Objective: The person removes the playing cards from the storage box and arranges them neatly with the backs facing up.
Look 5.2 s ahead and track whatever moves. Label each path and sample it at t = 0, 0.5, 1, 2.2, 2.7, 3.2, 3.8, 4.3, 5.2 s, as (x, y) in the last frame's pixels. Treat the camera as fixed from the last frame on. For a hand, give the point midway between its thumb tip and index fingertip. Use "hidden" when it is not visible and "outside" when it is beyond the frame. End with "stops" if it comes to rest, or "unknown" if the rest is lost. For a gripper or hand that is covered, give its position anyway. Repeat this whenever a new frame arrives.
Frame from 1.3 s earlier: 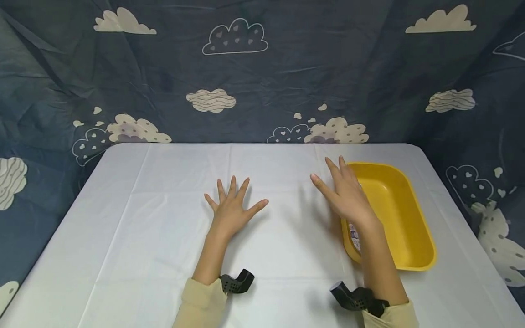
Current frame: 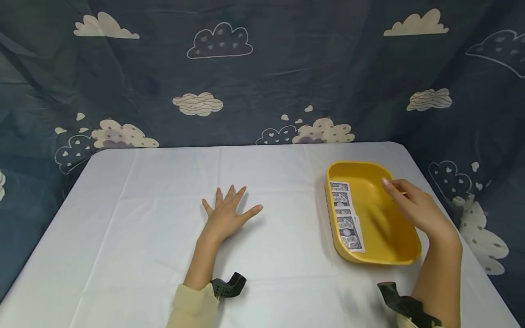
blue-backed playing card: (349, 232) (349, 232) (349, 232) (349, 232) (358, 235) (360, 235) (366, 204) (312, 196) (312, 203)
right hand: (392, 185) (409, 206) (410, 211) (411, 212) stops

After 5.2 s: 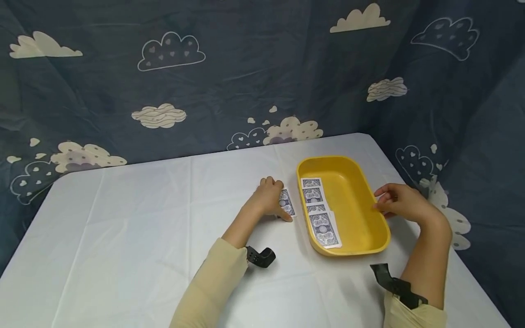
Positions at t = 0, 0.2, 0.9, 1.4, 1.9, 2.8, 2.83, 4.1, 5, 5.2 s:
blue-backed playing card: (324, 230) (324, 230) (324, 230) (324, 230) (334, 232) (340, 217) (338, 214) (255, 208) stops
left hand: (294, 202) (295, 197) (336, 212) (334, 230) (334, 228) (346, 216) (343, 212) (265, 206) (280, 197) (303, 196)

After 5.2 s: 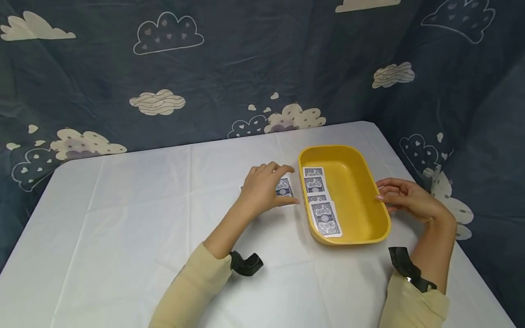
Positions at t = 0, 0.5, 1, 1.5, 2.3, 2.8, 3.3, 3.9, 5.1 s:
blue-backed playing card: (326, 219) (326, 219) (326, 219) (335, 221) (343, 206) (266, 192) (222, 203) stops
left hand: (304, 186) (350, 210) (339, 218) (338, 218) (349, 205) (278, 192) (234, 201) (235, 201) (348, 217)

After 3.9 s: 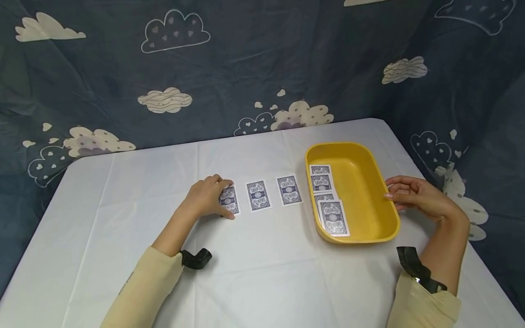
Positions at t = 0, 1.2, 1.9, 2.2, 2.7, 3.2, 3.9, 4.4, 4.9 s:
blue-backed playing card: (333, 218) (333, 218) (342, 224) (345, 220) (345, 221) (350, 211) (238, 199) (202, 209) (198, 209)
left hand: (241, 198) (355, 216) (345, 220) (349, 219) (349, 222) (356, 210) (250, 198) (214, 207) (211, 207)

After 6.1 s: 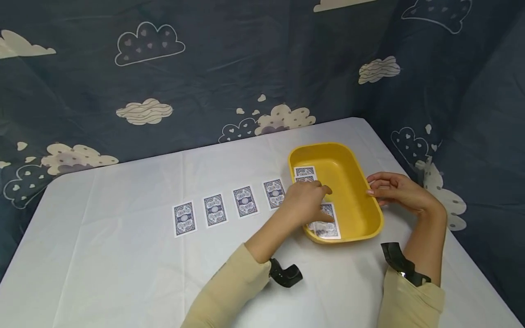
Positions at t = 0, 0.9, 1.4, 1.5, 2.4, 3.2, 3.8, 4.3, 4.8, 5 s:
blue-backed playing card: (326, 222) (329, 224) (329, 224) (329, 223) (329, 223) (266, 181) (152, 223) (151, 228) (153, 231) (153, 231)
left hand: (337, 205) (335, 222) (333, 222) (333, 221) (334, 220) (278, 182) (168, 220) (166, 226) (195, 209) (228, 198)

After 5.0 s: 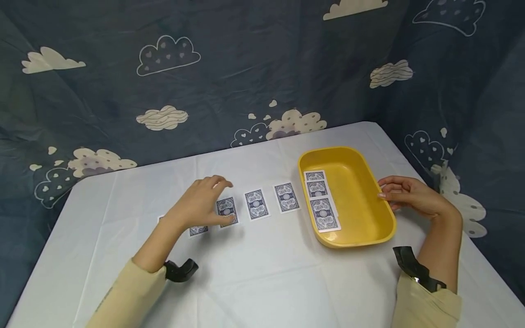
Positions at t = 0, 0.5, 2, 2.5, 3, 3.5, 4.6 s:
blue-backed playing card: (325, 214) (325, 214) (331, 217) (332, 218) (326, 197) (209, 205) (141, 231)
left hand: (241, 201) (329, 194) (335, 217) (339, 219) (336, 197) (223, 204) (157, 230)

